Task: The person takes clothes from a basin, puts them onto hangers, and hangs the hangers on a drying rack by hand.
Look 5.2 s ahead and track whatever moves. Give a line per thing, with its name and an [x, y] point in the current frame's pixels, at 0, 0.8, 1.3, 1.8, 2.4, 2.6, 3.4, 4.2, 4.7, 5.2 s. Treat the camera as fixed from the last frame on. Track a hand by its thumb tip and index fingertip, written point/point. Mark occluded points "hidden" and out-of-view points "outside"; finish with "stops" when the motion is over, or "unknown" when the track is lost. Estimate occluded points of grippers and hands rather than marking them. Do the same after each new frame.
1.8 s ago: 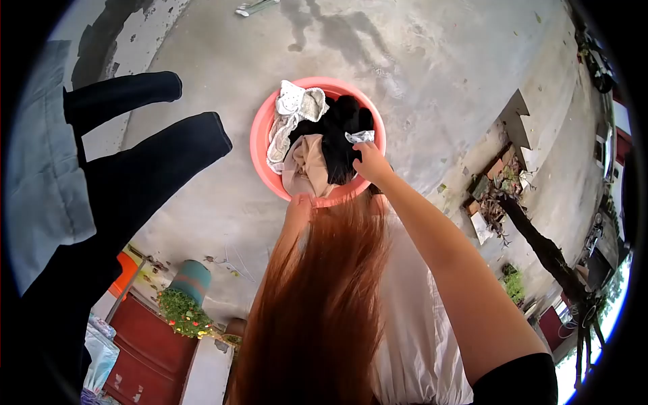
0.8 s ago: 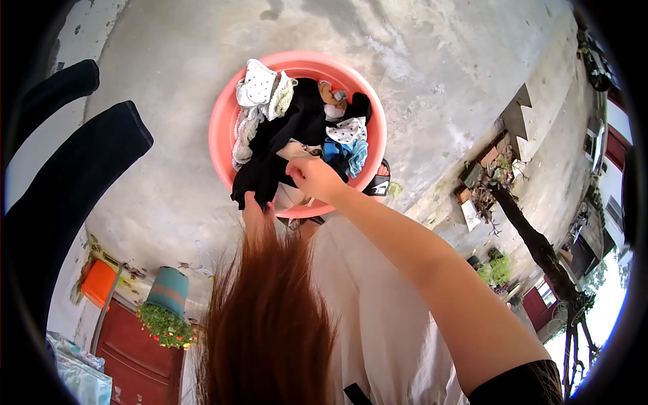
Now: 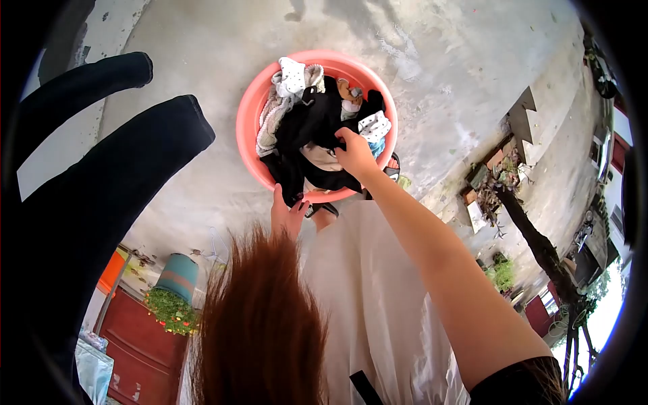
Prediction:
black lace-trimmed garment: [304, 132] [325, 151] hidden hidden hidden hidden hidden hidden hidden hidden
left hand: [277, 185]/[285, 186] [296, 256]/[305, 245] outside unknown
right hand: [337, 150]/[337, 135] [369, 187]/[377, 161] unknown

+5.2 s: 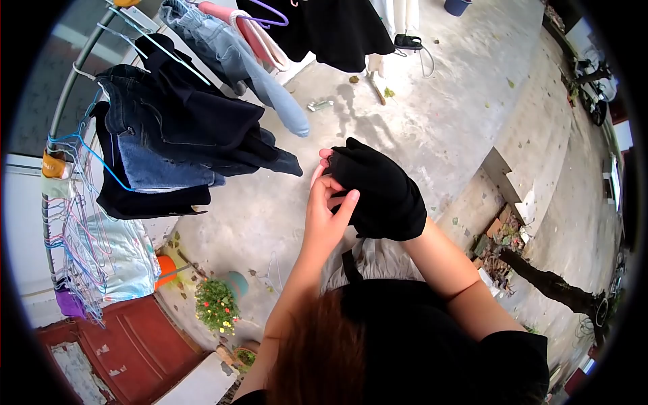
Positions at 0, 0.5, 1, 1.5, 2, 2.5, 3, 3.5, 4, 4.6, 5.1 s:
black lace-trimmed garment: [380, 190] [340, 193] [341, 200] [307, 192] [249, 255] [232, 277] [248, 236] [240, 226] [249, 225] [253, 250] [256, 250]
light blue hanger: [172, 53] [172, 53] [172, 53] [172, 53] [167, 40] [150, 38] [181, 39] [358, 205] [290, 220] [269, 235] [253, 251]
left hand: [349, 188]/[347, 180] [238, 186]/[259, 172] [257, 196]/[240, 183] [285, 219]/[290, 206] [281, 238]/[275, 234] [225, 253]/[222, 255] [224, 232]/[220, 237] [206, 203]/[202, 217] [191, 217]/[191, 235] [229, 252]/[220, 264] [210, 249]/[198, 259]
right hand: [345, 197]/[336, 174] [369, 221]/[354, 201] [356, 180]/[346, 176] [302, 207]/[307, 199] [197, 63]/[190, 34] [167, 62]/[178, 60] [249, 89]/[256, 78] [453, 257]/[425, 243] [391, 253]/[368, 240] [351, 255]/[330, 242] [331, 199]/[311, 233]

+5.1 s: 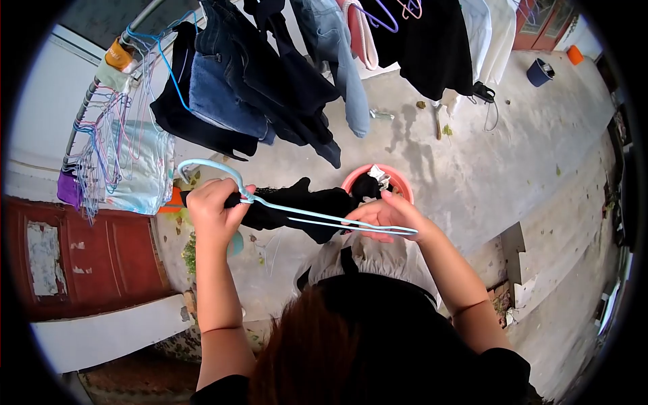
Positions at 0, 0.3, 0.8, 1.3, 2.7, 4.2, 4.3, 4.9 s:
black lace-trimmed garment: [294, 210] [286, 212] [272, 221] [262, 225] [308, 215] [314, 212] [307, 215] [312, 212]
light blue hanger: [289, 211] [292, 197] [252, 189] [268, 190] [268, 181] [289, 183] [280, 182] [279, 196]
left hand: [252, 191]/[235, 195] [248, 189]/[237, 186] [202, 195]/[199, 207] [219, 201]/[216, 214] [248, 201]/[243, 201] [279, 198]/[274, 199] [268, 196]/[264, 197] [264, 210]/[259, 213]
right hand: [378, 195]/[347, 217] [320, 230]/[314, 211] [356, 207]/[349, 197] [303, 233]/[301, 221] [372, 181]/[364, 175] [350, 205]/[350, 199] [362, 196]/[360, 190] [368, 173]/[362, 170]

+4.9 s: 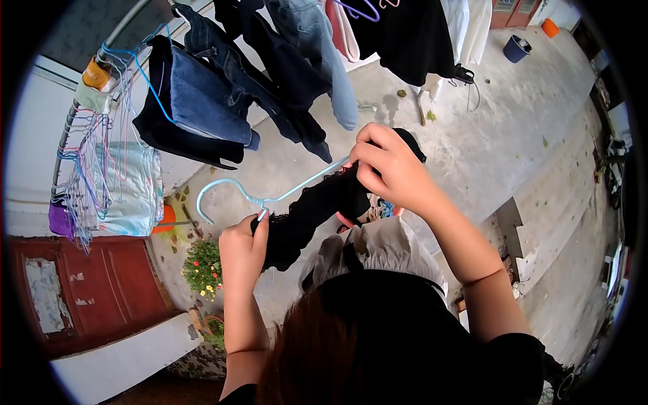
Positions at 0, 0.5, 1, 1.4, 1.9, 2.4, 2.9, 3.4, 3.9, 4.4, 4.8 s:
black lace-trimmed garment: [314, 211] [321, 206] [317, 213] [311, 220] [287, 215] [293, 208] [280, 199] [319, 214] [316, 228] [307, 203] [298, 191]
light blue hanger: [278, 198] [285, 205] [277, 195] [270, 202] [261, 190] [263, 157] [362, 82] [280, 182] [274, 179] [251, 160] [221, 157]
left hand: [263, 215]/[258, 219] [268, 221]/[259, 235] [262, 214]/[256, 221] [256, 211]/[254, 221] [237, 198]/[225, 208] [209, 197]/[202, 180] [149, 208]/[159, 219] [228, 197]/[218, 214] [218, 198]/[205, 214] [208, 196]/[200, 203] [187, 198]/[186, 203]
right hand: [367, 164]/[361, 161] [381, 159]/[383, 159] [379, 171]/[386, 171] [359, 203]/[340, 188] [372, 189]/[374, 186] [377, 157]/[381, 151] [439, 124]/[441, 128] [407, 152]/[406, 177] [389, 168]/[392, 180] [411, 137]/[418, 141] [433, 109]/[437, 115]

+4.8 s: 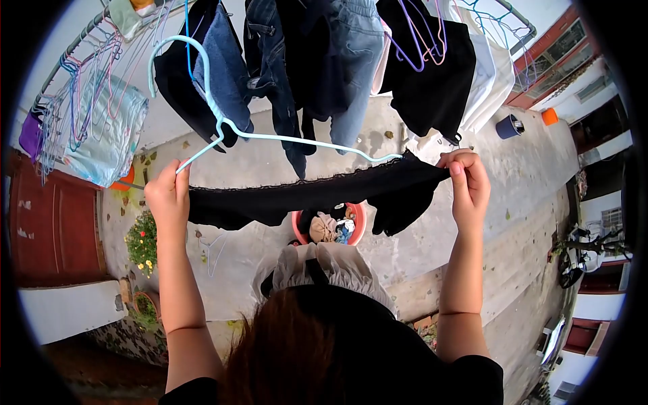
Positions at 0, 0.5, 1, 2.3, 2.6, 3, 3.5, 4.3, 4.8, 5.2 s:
black lace-trimmed garment: [319, 194] [324, 205] [320, 217] [342, 205] [316, 227] [302, 238] [257, 205] [219, 138] [190, 131] [254, 158]
light blue hanger: [238, 134] [249, 149] [261, 157] [301, 181] [303, 185] [245, 207] [148, 127] [115, 53] [117, 38] [127, 69]
bunch of empty pastel hangers: [91, 93] [91, 93] [91, 93] [91, 93] [91, 93] [91, 93] [91, 93] [81, 85] [77, 94] [95, 80]
left hand: [187, 162]/[182, 166] [200, 168]/[191, 173] [208, 172]/[200, 176] [226, 197]/[213, 197] [214, 199]/[193, 207] [180, 226]/[155, 222] [115, 194]/[107, 185] [104, 73]/[112, 73] [92, 89]/[88, 85] [104, 155]/[100, 145]
right hand: [450, 164]/[451, 170] [460, 155]/[457, 162] [425, 195]/[414, 196] [409, 152]/[398, 139] [361, 221]/[348, 213] [288, 247]/[272, 249] [157, 188]/[153, 194] [100, 90]/[101, 88] [102, 60]/[103, 66] [170, 153]/[164, 152]

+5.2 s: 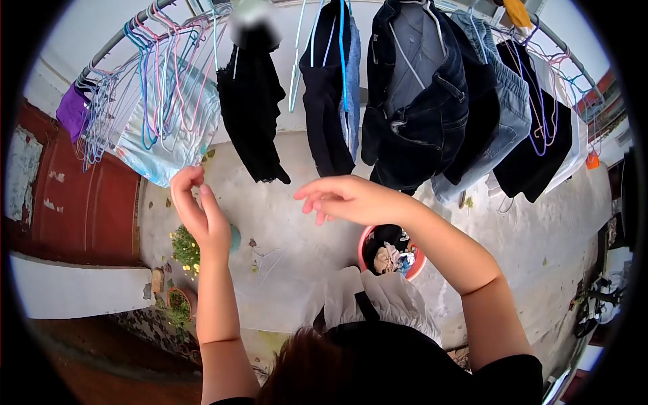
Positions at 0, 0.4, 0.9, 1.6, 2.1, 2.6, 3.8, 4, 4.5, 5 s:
plain black garment: [383, 237] [383, 237] [383, 237] [388, 244] [396, 247] [396, 246] [433, 238] [448, 239] [464, 241] [446, 261]
left hand: [209, 183]/[203, 168] [378, 261]/[374, 261] [394, 263]/[390, 264] [387, 268]/[378, 262] [385, 262]/[374, 259] [383, 253]/[383, 259] [414, 261]/[410, 259] [430, 269]/[429, 256] [473, 247]/[468, 258] [496, 246]/[489, 259]
right hand: [320, 203]/[303, 196] [432, 282]/[426, 281] [421, 288]/[418, 288] [398, 246]/[400, 242] [404, 250]/[405, 246] [404, 252]/[403, 248] [459, 246]/[457, 239] [484, 249]/[481, 240] [525, 253]/[524, 241] [491, 275]/[490, 266]

